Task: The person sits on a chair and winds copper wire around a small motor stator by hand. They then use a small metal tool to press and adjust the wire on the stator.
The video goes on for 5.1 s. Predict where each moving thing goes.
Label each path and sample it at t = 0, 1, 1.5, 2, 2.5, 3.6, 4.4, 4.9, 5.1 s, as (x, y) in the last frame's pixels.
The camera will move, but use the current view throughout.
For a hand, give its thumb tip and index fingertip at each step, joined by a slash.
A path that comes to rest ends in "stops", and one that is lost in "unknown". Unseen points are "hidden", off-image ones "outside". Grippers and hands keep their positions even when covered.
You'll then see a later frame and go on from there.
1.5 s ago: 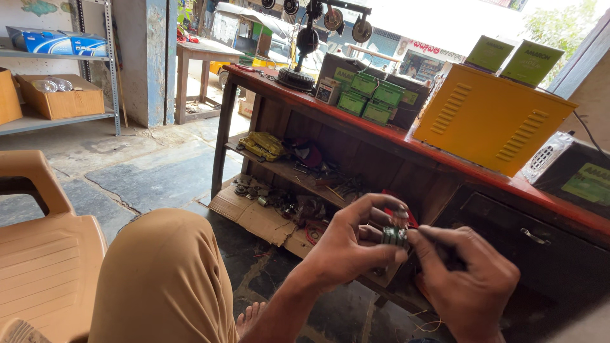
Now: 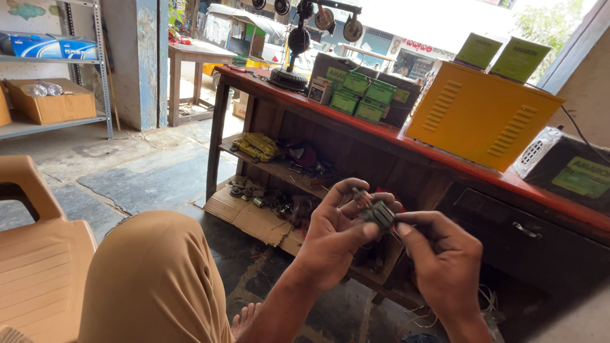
small motor armature with metal shaft: (378, 215) (368, 208) (383, 229) (380, 233) (382, 234) (387, 231) (376, 213) (368, 209) (369, 214)
thin copper wire: (424, 316) (412, 317) (412, 312) (421, 313) (412, 309) (414, 314) (420, 315) (375, 235) (378, 235)
left hand: (375, 227)/(368, 187) (364, 210)/(368, 186) (382, 218)/(394, 212) (391, 241)/(399, 209) (391, 249)/(392, 210) (389, 251)/(403, 214) (366, 213)/(372, 186) (369, 210)/(365, 185) (374, 215)/(374, 191)
right hand: (403, 226)/(398, 219) (385, 241)/(381, 232) (395, 232)/(400, 225) (399, 233)/(401, 227) (404, 221)/(416, 220) (411, 226)/(415, 225) (396, 227)/(392, 218) (383, 243)/(378, 234) (384, 241)/(381, 232)

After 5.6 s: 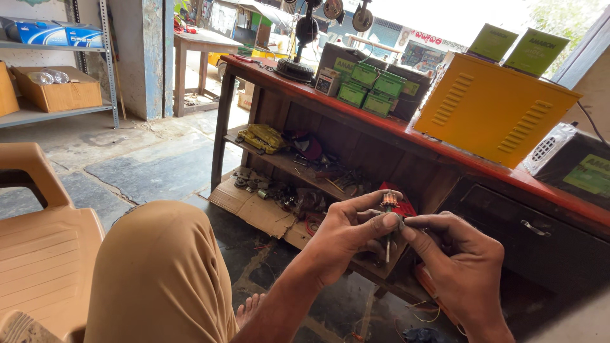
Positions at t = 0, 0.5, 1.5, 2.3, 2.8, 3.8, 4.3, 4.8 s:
thin copper wire: (425, 310) (419, 304) (401, 292) (394, 228) (421, 309) (412, 310) stops
left hand: (392, 217)/(401, 199) (396, 234)/(404, 193) (395, 229)/(410, 199) (361, 207)/(390, 188) (362, 196)/(391, 194) (395, 213)/(393, 207) (403, 239)/(404, 217) (403, 254)/(411, 203)
right hand: (407, 231)/(406, 223) (405, 228)/(409, 219) (417, 225)/(418, 218) (402, 234)/(395, 221) (404, 243)/(395, 234) (403, 235)/(412, 226) (411, 233)/(414, 223) (411, 234)/(417, 222)

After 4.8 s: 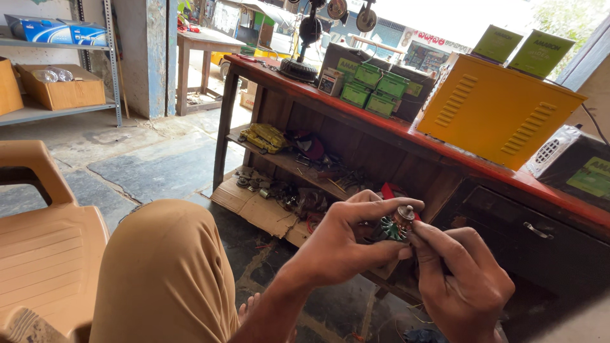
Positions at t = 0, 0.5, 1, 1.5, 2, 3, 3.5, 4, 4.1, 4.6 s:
small motor armature with metal shaft: (396, 225) (403, 226) (404, 236) (388, 216) (381, 206) (380, 213) (395, 221) (396, 219) (397, 220) (407, 223)
thin copper wire: (417, 313) (418, 311) (431, 311) (404, 224) (392, 228) (393, 232) (422, 312) (414, 306) stops
left hand: (407, 253)/(416, 203) (415, 249)/(424, 202) (406, 262)/(422, 224) (380, 214)/(398, 188) (363, 193)/(389, 186) (392, 213)/(385, 192) (400, 218)/(402, 208) (408, 239)/(408, 200) (408, 238)/(411, 199) (417, 242)/(426, 204)
right hand: (415, 233)/(421, 221) (427, 232)/(436, 227) (430, 233)/(426, 221) (415, 229)/(411, 216) (396, 237)/(395, 224) (401, 233)/(404, 221) (416, 227)/(422, 218) (420, 229)/(427, 217) (418, 230)/(427, 217) (430, 230)/(443, 227)

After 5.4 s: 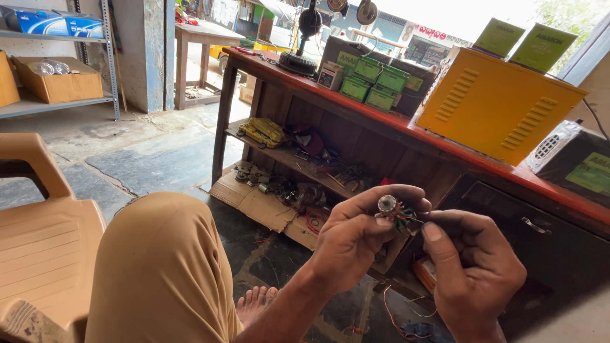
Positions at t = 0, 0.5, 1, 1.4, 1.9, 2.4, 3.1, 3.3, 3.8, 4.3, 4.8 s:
small motor armature with metal shaft: (397, 213) (387, 196) (383, 195) (385, 207) (387, 205) (376, 209) (353, 184) (352, 183) (352, 183) (361, 192) (363, 201)
thin copper wire: (417, 221) (404, 210) (396, 213) (394, 229) (393, 234) (386, 240) (378, 234) (380, 242) (381, 236) stops
left hand: (385, 218)/(414, 189) (366, 183)/(396, 182) (358, 180)/(394, 180) (357, 184)/(401, 178) (365, 185)/(397, 184) (392, 206)/(384, 181) (348, 177)/(353, 144) (346, 177)/(353, 142) (344, 172)/(352, 149) (365, 186)/(364, 163) (376, 196)/(373, 171)
right hand: (433, 224)/(438, 217) (417, 227)/(418, 217) (415, 238)/(405, 226) (409, 261)/(403, 245) (404, 254)/(397, 240) (393, 248)/(388, 235) (391, 284)/(394, 213) (390, 291)/(389, 213) (447, 252)/(385, 215) (400, 243)/(381, 220) (387, 248)/(389, 229)

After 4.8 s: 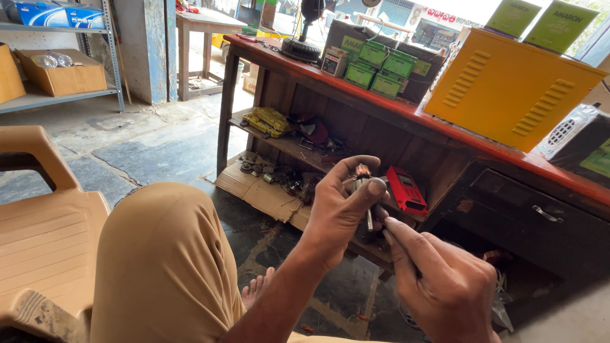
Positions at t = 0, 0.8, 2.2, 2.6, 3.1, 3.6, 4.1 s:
small motor armature with metal shaft: (366, 190) (387, 217) (408, 216) (408, 211) (410, 219) (411, 202) (394, 185)
thin copper wire: (383, 221) (435, 228) (422, 261) (406, 272) (398, 282) (374, 302) (380, 297)
left hand: (380, 184)/(376, 158) (385, 177)/(405, 214) (426, 248)/(431, 164) (426, 244)/(419, 174) (413, 245)/(433, 198) (412, 219)/(423, 177) (375, 177)/(399, 159)
right hand: (391, 237)/(394, 218) (412, 232)/(409, 223) (429, 217)/(444, 209) (431, 214)/(437, 206) (435, 216)/(441, 206) (439, 214)/(437, 202) (423, 230)/(419, 214)

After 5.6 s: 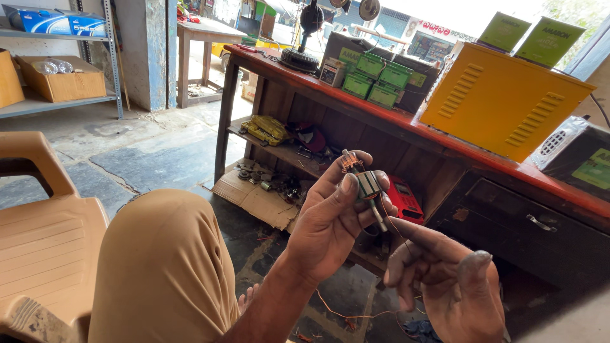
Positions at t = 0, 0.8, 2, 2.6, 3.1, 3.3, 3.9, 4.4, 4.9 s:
small motor armature with metal shaft: (365, 184) (399, 217) (413, 223) (403, 227) (399, 228) (397, 225) (390, 222) (401, 213) (395, 209)
thin copper wire: (353, 315) (400, 273) (405, 320) (413, 315) (410, 316) (406, 310) (400, 309) (405, 311) (400, 308)
left hand: (343, 176)/(365, 160) (405, 227)/(403, 196) (415, 239)/(432, 204) (385, 223)/(430, 202) (381, 223)/(424, 208) (381, 220)/(416, 206) (372, 208)/(409, 197) (378, 187)/(411, 201) (373, 185)/(404, 199)
right hand: (489, 252)/(398, 226) (421, 237)/(423, 225) (450, 229)/(449, 218) (450, 244)/(444, 226) (432, 248)/(430, 233) (428, 243)/(425, 231) (410, 243)/(416, 231) (428, 239)/(434, 226) (410, 240)/(415, 228)

